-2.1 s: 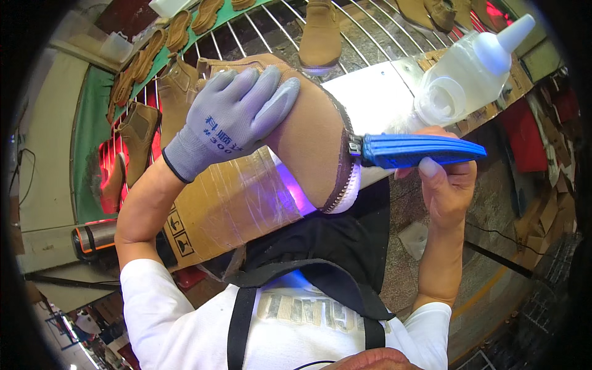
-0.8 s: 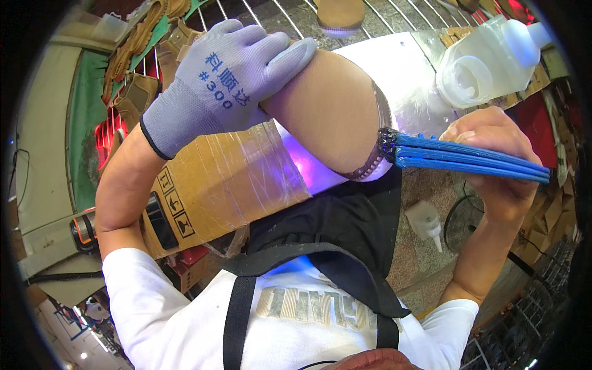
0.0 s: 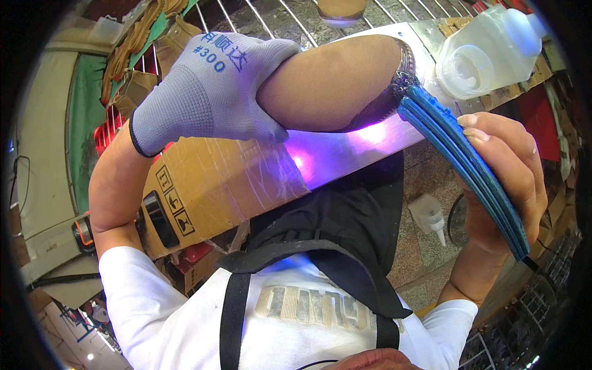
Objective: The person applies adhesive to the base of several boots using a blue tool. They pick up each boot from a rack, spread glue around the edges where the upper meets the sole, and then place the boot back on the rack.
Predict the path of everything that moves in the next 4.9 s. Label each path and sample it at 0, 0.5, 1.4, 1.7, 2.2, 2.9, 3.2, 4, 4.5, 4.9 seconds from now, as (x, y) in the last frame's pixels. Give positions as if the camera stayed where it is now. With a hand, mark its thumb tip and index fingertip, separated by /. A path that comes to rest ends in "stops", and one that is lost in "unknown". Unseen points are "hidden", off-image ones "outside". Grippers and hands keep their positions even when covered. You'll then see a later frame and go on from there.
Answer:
blue glue brush: (467, 162) (432, 168) (514, 94) (488, 76) (493, 78) (451, 105) (458, 87) (376, 160) (332, 171) (344, 150)
tan suede boot: (324, 85) (323, 87) (365, 100) (368, 98) (308, 96) (293, 110) (287, 111) (267, 121) (255, 122) (255, 110)
left hand: (264, 127)/(294, 56) (286, 140)/(291, 81) (376, 88)/(391, 69) (356, 109)/(377, 65) (300, 69)/(307, 44) (283, 99)/(311, 65) (273, 108)/(304, 68) (253, 105)/(282, 65) (233, 86)/(268, 58) (231, 72)/(266, 54)
right hand: (459, 161)/(478, 129) (429, 171)/(442, 132) (512, 96)/(511, 93) (486, 79)/(488, 75) (495, 78)/(491, 82) (454, 115)/(457, 87) (444, 101)/(461, 78) (360, 161)/(377, 129) (328, 182)/(339, 142) (336, 167)/(340, 141)

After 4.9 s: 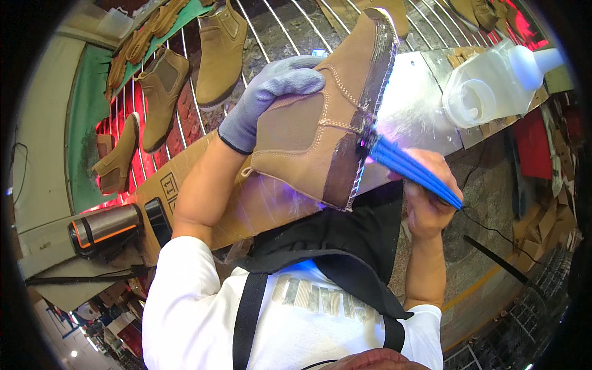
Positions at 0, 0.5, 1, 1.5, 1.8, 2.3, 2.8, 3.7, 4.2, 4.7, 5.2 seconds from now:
blue glue brush: (413, 169) (433, 164) (420, 190) (415, 184) (422, 166) (410, 183) (404, 195) (387, 220) (370, 210) (364, 186) (364, 179)
tan suede boot: (324, 120) (322, 126) (314, 129) (310, 127) (308, 132) (303, 132) (297, 126) (281, 107) (288, 88) (294, 63) (293, 56)
left hand: (314, 76)/(335, 66) (319, 97)/(329, 74) (315, 98)/(324, 75) (299, 97)/(317, 75) (304, 98)/(313, 63) (312, 84)/(305, 59) (303, 76)/(298, 59) (267, 45)/(284, 46) (258, 32)/(277, 31) (255, 27)/(281, 26) (253, 38)/(274, 23)
right hand: (403, 183)/(412, 161) (419, 174)/(433, 152) (407, 199)/(416, 176) (403, 192)/(411, 170) (409, 182)/(417, 159) (397, 195)/(405, 171) (401, 208)/(398, 177) (377, 237)/(375, 182) (374, 207)/(368, 176) (380, 176)/(374, 165) (380, 171)/(372, 163)

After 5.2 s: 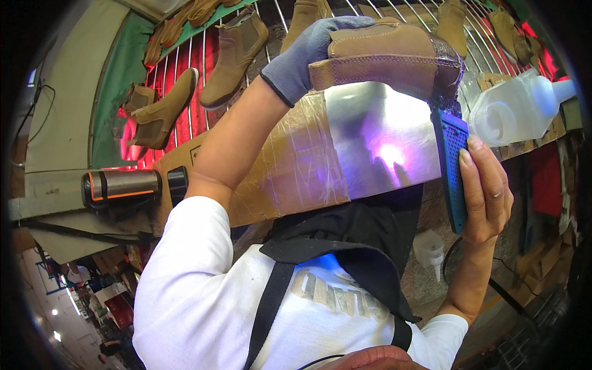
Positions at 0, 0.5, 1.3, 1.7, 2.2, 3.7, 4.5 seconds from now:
blue glue brush: (451, 165) (459, 174) (485, 156) (479, 139) (459, 109) (463, 139) (463, 134)
tan suede boot: (388, 57) (390, 62) (389, 97) (381, 103) (371, 111) (349, 28) (349, 28)
left hand: (360, 31)/(376, 25) (365, 26)/(387, 34) (382, 37)/(389, 49) (370, 73)/(384, 63) (343, 89)/(362, 90) (360, 122)/(365, 114) (363, 102)/(361, 99)
right hand: (460, 162)/(465, 150) (460, 174)/(470, 158) (483, 169)/(488, 143) (484, 148)/(478, 139) (455, 114)/(462, 110) (468, 143)/(457, 140) (469, 139)/(458, 132)

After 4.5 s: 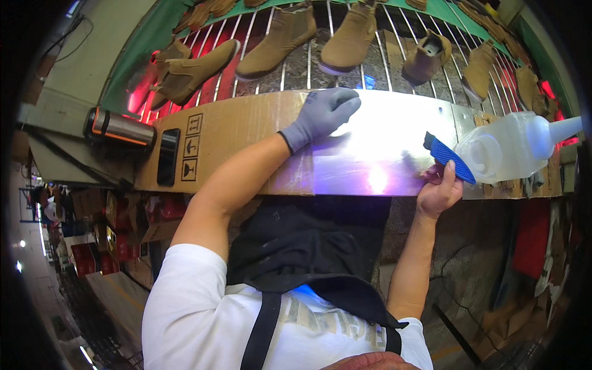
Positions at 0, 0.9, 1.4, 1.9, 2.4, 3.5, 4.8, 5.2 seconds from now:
tan suede boot with metal stud: (192, 74) (192, 74) (192, 74) (192, 74) (192, 74) (192, 74) (192, 74) (206, 66)
left hand: (357, 104)/(357, 103) (350, 112)/(354, 107) (350, 114)/(353, 106) (348, 115)/(352, 107) (344, 115)/(348, 107) (339, 110)/(345, 107) (319, 67)/(331, 67) (216, 78)/(212, 50)
right hand: (454, 164)/(445, 155) (451, 161)/(440, 161) (451, 160)/(439, 157) (453, 161)/(440, 157) (450, 162)/(436, 158) (451, 164)/(437, 161) (440, 160)/(439, 157) (440, 160)/(438, 157)

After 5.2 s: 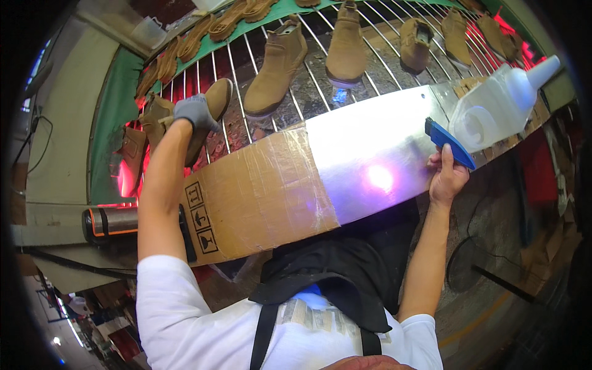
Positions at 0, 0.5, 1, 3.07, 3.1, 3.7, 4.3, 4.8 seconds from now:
blue glue brush: (450, 143) (453, 145) (504, 154) (424, 156) (425, 157) (415, 177) (411, 172) (404, 180)
tan suede boot with metal stud: (204, 118) (242, 101) (373, 156) (338, 164) (337, 164) (334, 164) (336, 160) (340, 157)
left hand: (214, 127)/(200, 99) (258, 120)/(235, 59) (371, 163)/(374, 112) (287, 193)/(288, 160) (287, 193)/(288, 161) (285, 191)/(286, 157) (294, 172)/(293, 146) (301, 171)/(309, 153)
right hand: (448, 145)/(444, 142) (451, 147)/(448, 143) (504, 155)/(501, 151) (426, 158)/(422, 154) (426, 159)/(423, 155) (405, 183)/(414, 170) (411, 178)/(410, 169) (394, 187)/(404, 178)

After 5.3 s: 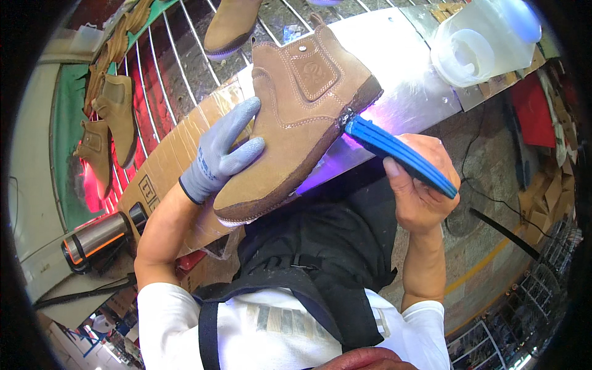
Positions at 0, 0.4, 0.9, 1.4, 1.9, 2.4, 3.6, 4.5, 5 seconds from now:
blue glue brush: (400, 154) (400, 150) (378, 173) (340, 221) (280, 265) (395, 124) (459, 96) (456, 46) (473, 70)
tan suede boot with metal stud: (296, 120) (293, 121) (288, 122) (287, 122) (287, 120) (281, 117) (279, 112) (268, 141) (209, 121)
left hand: (259, 148)/(257, 110) (258, 149)/(252, 107) (252, 145)/(263, 127) (250, 143)/(264, 129) (249, 138)/(263, 124) (250, 145)/(252, 116) (244, 140)/(248, 122) (210, 120)/(225, 76) (162, 104)/(177, 73)
right hand: (388, 157)/(400, 145) (385, 156)/(397, 141) (362, 179)/(375, 163) (329, 224)/(341, 207) (288, 261)/(284, 244) (389, 133)/(393, 121) (464, 99)/(458, 94) (455, 48)/(461, 46) (484, 73)/(477, 70)

